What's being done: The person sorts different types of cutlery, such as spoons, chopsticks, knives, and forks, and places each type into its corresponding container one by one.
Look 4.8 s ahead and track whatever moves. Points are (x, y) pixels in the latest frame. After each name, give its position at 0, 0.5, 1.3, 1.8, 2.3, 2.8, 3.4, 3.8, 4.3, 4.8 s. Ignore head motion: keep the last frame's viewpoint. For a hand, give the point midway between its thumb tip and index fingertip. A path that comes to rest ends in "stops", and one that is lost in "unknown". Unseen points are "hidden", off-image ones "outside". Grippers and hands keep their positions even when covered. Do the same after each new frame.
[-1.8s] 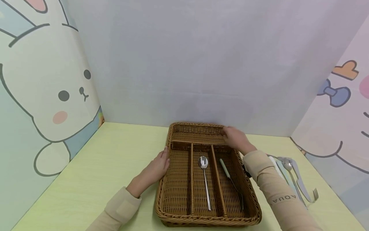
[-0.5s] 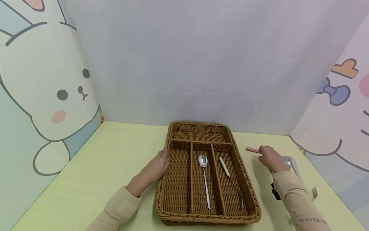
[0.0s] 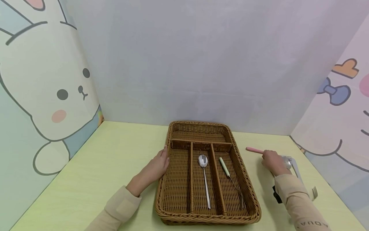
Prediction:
brown-handled metal chopstick: hidden (264, 160) (263, 159) (261, 157) (261, 155) (261, 150) (256, 143) (242, 138) (227, 136) (217, 135)
right hand: (268, 163) (271, 165) (268, 166) (266, 162) (259, 155) (249, 148) (241, 138) (228, 135) (214, 135) (205, 136)

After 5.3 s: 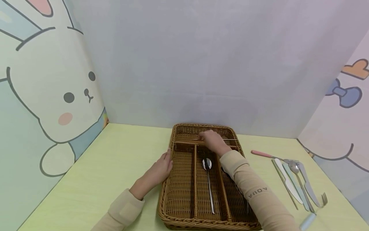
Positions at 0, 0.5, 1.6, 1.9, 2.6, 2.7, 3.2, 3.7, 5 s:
right hand: (203, 140) (201, 143) (205, 143) (205, 140) (216, 134) (219, 134) (236, 136) (251, 144) (257, 156)

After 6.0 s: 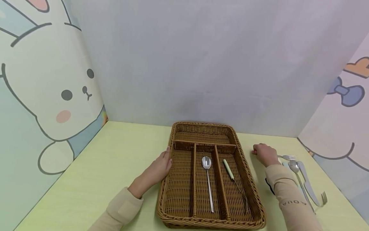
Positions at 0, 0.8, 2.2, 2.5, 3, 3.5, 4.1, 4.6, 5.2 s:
pink-handled fork: (276, 155) (274, 151) (256, 148) (251, 152) (244, 164) (238, 176) (231, 185) (235, 190) (234, 190)
right hand: (258, 154) (254, 149) (240, 142) (239, 143) (231, 146) (228, 155) (225, 163) (224, 169) (225, 168)

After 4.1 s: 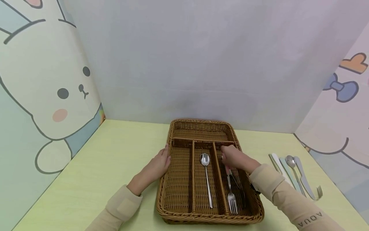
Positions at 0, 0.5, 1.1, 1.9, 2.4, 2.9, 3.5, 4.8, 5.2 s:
green-handled metal chopstick: (277, 169) (277, 169) (277, 169) (277, 169) (277, 169) (277, 169) (277, 169) (279, 176) (277, 173)
right hand: (223, 160) (223, 165) (223, 165) (222, 159) (234, 152) (256, 150) (273, 162) (280, 168) (278, 166)

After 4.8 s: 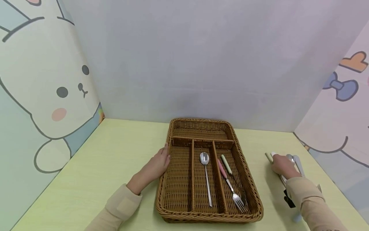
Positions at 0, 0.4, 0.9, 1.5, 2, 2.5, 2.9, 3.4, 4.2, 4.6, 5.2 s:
green-handled metal chopstick: (279, 175) (277, 172) (271, 164) (262, 150) (251, 142) (236, 136) (227, 134) (219, 133) (211, 137) (210, 139) (208, 137)
right hand: (280, 167) (277, 165) (269, 160) (257, 147) (244, 139) (228, 136) (222, 133) (212, 134) (206, 137) (208, 138) (208, 135)

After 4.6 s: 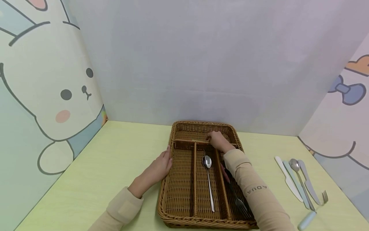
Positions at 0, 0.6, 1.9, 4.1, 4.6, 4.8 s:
right hand: (210, 141) (211, 138) (240, 137) (286, 169) (285, 171) unknown

